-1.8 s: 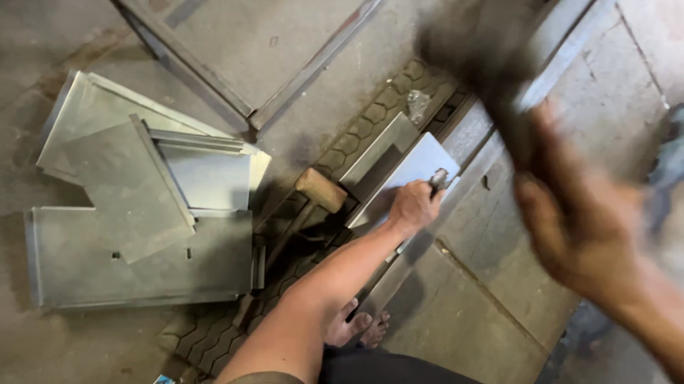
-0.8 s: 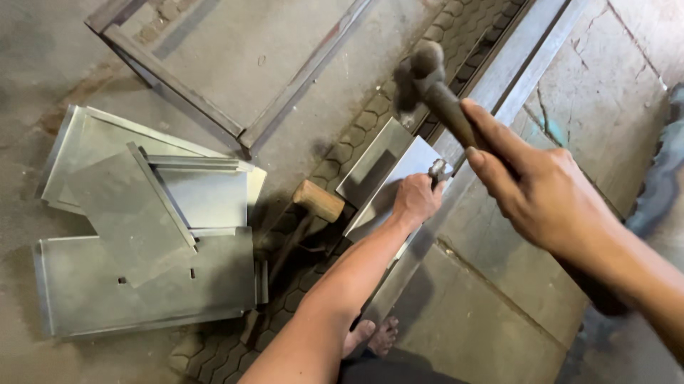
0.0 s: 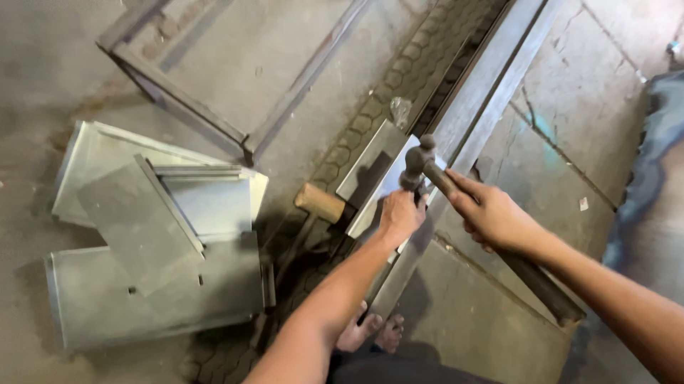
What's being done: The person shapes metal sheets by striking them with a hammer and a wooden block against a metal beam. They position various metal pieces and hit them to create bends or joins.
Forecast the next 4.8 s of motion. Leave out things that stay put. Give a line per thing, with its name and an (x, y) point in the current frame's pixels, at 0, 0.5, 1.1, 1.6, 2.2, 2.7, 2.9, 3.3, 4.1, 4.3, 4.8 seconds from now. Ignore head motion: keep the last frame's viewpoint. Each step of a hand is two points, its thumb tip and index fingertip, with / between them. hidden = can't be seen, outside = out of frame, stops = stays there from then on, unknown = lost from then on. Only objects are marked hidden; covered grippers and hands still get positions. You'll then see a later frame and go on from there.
ball-peen hammer: (470, 211) (434, 214) (431, 247) (461, 335) (467, 357) (475, 369) (475, 369) (482, 346) (470, 358) (477, 343) (449, 320)
small folded metal sheet: (387, 192) (387, 192) (387, 192) (387, 192) (404, 218) (415, 232) (401, 227) stops
wide flared steel chisel: (420, 194) (390, 217) (378, 237) (250, 251) (261, 238) stops
flat dark steel chisel: hidden hidden hidden hidden hidden hidden hidden (300, 264) (298, 279) (353, 256) (369, 263)
left hand: (428, 197)/(415, 202) (398, 228)/(386, 234) (392, 235)/(382, 242) (259, 257)/(245, 251) (376, 197)/(365, 185) (408, 241)/(404, 232) (304, 206)/(305, 197) (237, 265)/(238, 259) (299, 272)/(287, 273) (355, 258)/(350, 259) (383, 280)/(372, 280)
right hand: (441, 196)/(437, 163) (424, 224)/(413, 178) (413, 248)/(403, 208) (458, 321)/(451, 325) (472, 336)/(461, 336) (477, 333)/(464, 334) (480, 332)/(467, 333) (480, 320)/(467, 322) (484, 336)/(455, 332) (481, 332)/(460, 320) (454, 350)/(449, 288)

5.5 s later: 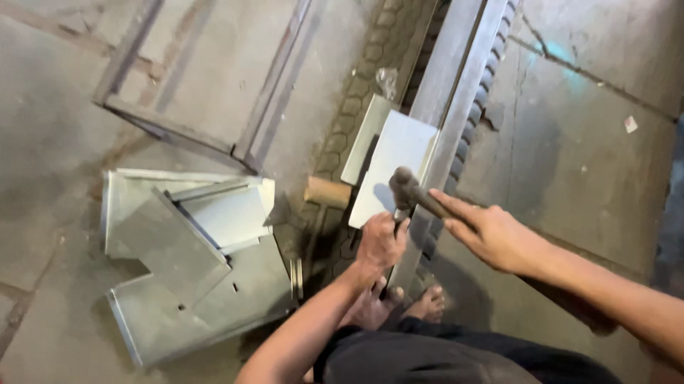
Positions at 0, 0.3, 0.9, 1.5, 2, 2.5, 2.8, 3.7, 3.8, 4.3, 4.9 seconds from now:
ball-peen hammer: (470, 229) (473, 180) (487, 170) (505, 233) (498, 316) (494, 282) (488, 270) (449, 267) (479, 255) (501, 250) (499, 256)
small folded metal sheet: (393, 165) (393, 165) (393, 165) (393, 165) (393, 165) (383, 179) (389, 158) (398, 161) (388, 153) (337, 111) (363, 131)
metal sheet with flanged edge: (171, 247) (171, 247) (171, 247) (171, 247) (171, 247) (171, 247) (171, 247) (171, 247) (171, 247) (171, 247) (133, 245)
flat dark steel chisel: (401, 218) (417, 172) (418, 151) (401, 160) (315, 263) hidden hidden hidden hidden hidden (312, 234)
left hand: (405, 219)/(397, 221) (421, 179)/(410, 186) (425, 155)/(414, 162) (395, 164)/(395, 169) (310, 265)/(305, 257) (374, 174)/(354, 162) (380, 167)/(355, 154) (380, 160)/(362, 148) (360, 146)/(351, 134) (323, 122)/(306, 114) (169, 231)/(159, 231)
right hand: (439, 221)/(424, 177) (463, 184)/(455, 134) (462, 154)/(461, 114) (501, 212)/(497, 197) (493, 286)/(488, 295) (491, 260)/(484, 267) (470, 275)/(486, 244) (441, 278)/(445, 230) (467, 273)/(483, 226) (489, 234)/(490, 227) (497, 251)/(490, 253)

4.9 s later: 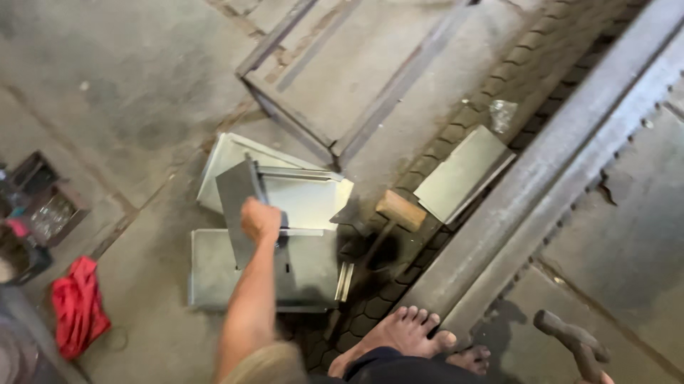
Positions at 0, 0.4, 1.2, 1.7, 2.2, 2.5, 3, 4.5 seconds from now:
ball-peen hammer: (579, 350) outside (585, 379) outside (631, 316) (609, 274) (606, 265) (630, 332)
metal sheet with flanged edge: (244, 208) (452, 203) (501, 213) stops
wide flared steel chisel: (352, 214) (352, 214) (366, 224) (377, 231) (495, 245) (503, 251) (506, 246) (528, 192)
left hand: (269, 207)/(262, 204) (441, 236)/(440, 223) (358, 233)/(358, 228) (385, 210)/(374, 209) (501, 254)/(487, 256) (507, 261)/(493, 258) (513, 257)/(500, 255) (533, 202)/(522, 197)
right hand: (578, 342)/(568, 342) (602, 375)/(587, 375) outside/(582, 377) outside/(584, 375) (633, 348)/(631, 314) (606, 309)/(608, 271) (600, 296)/(606, 257) (643, 307)/(612, 299)

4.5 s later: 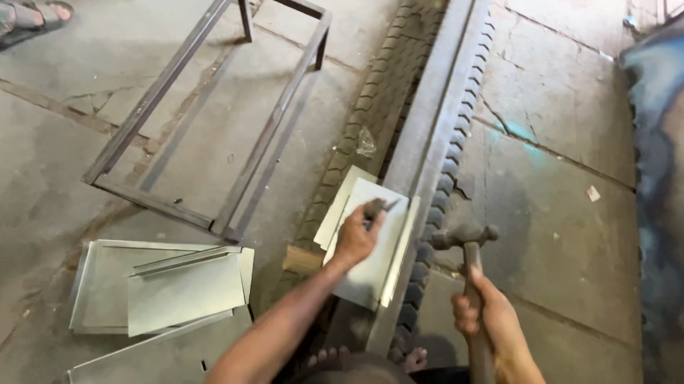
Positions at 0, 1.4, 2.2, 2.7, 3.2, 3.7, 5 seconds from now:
ball-peen hammer: (474, 293) (489, 220) (445, 130) (444, 148) (451, 192) (446, 202) (479, 318)
wide flared steel chisel: (377, 208) (396, 165) (402, 171) (385, 194) (392, 200) (386, 223) (270, 216)
left hand: (384, 214)/(378, 212) (405, 166)/(398, 180) (406, 181)/(396, 188) (390, 198)/(382, 205) (395, 214)/(385, 216) (392, 230)/(383, 233) (276, 221)/(265, 215)
right hand: (475, 271)/(458, 272) (481, 231)/(476, 209) (448, 140)/(447, 127) (448, 167)/(447, 142) (437, 193)/(431, 176) (436, 203)/(437, 186) (473, 307)/(470, 319)

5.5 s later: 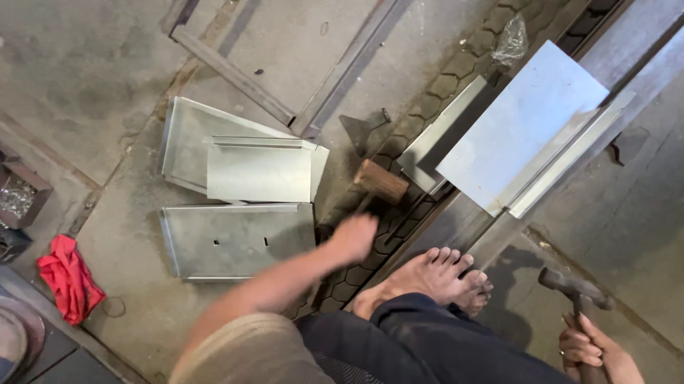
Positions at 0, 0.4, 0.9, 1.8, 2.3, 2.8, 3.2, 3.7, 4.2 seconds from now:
ball-peen hammer: (582, 318) (581, 312) (576, 326) (605, 303) outside outside (674, 121) (539, 302) (517, 266)
short grooved metal bar: (331, 240) (331, 240) (323, 249) (524, 136) (519, 161) (535, 147) (589, 102) (581, 106) (383, 226)
left hand: (368, 230)/(371, 218) (362, 247)/(363, 238) (319, 259)/(321, 260) (530, 135)/(510, 137) (525, 164)/(502, 174) (541, 147)/(519, 159) (584, 111)/(559, 121) (537, 144)/(583, 81) (385, 247)/(367, 203)
right hand: (586, 314)/(569, 315) (585, 311)/(571, 313) (579, 318)/(565, 320) (609, 286)/(600, 280) outside outside (667, 91)/outside (549, 287)/(542, 290) (499, 278)/(515, 259)

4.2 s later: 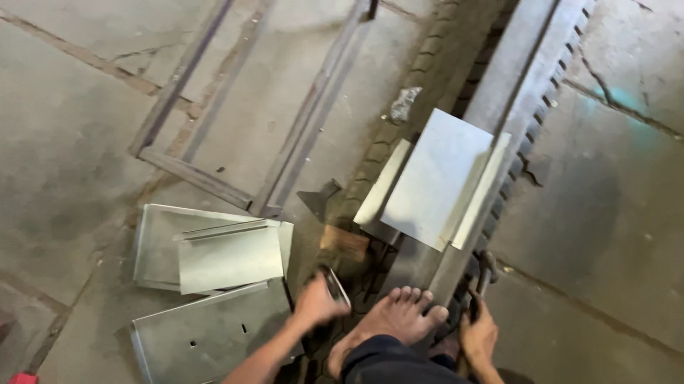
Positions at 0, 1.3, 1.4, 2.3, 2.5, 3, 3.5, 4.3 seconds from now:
ball-peen hammer: (477, 299) (462, 282) stops
wooden mallet: (342, 246) (626, 285) (600, 279) (457, 235) (457, 220) (465, 161) (510, 119) (492, 151)
metal sheet with flanged edge: (445, 179) (402, 153) (400, 148) (410, 144) (410, 150) (407, 150) (409, 147) (410, 144)
left hand: (347, 307)/(324, 267) (387, 133)/(369, 125) (385, 127)/(366, 119) (409, 161)/(373, 135) (409, 161)/(372, 134) (408, 163)/(380, 139) (406, 164)/(381, 138) (407, 163)/(377, 143)
right hand: (462, 315)/(471, 293) (548, 298)/(553, 293) (546, 294)/(541, 285) (412, 258)/(394, 261) (420, 255)/(398, 263) (470, 195)/(448, 202) (480, 157)/(462, 168) (467, 190)/(450, 201)

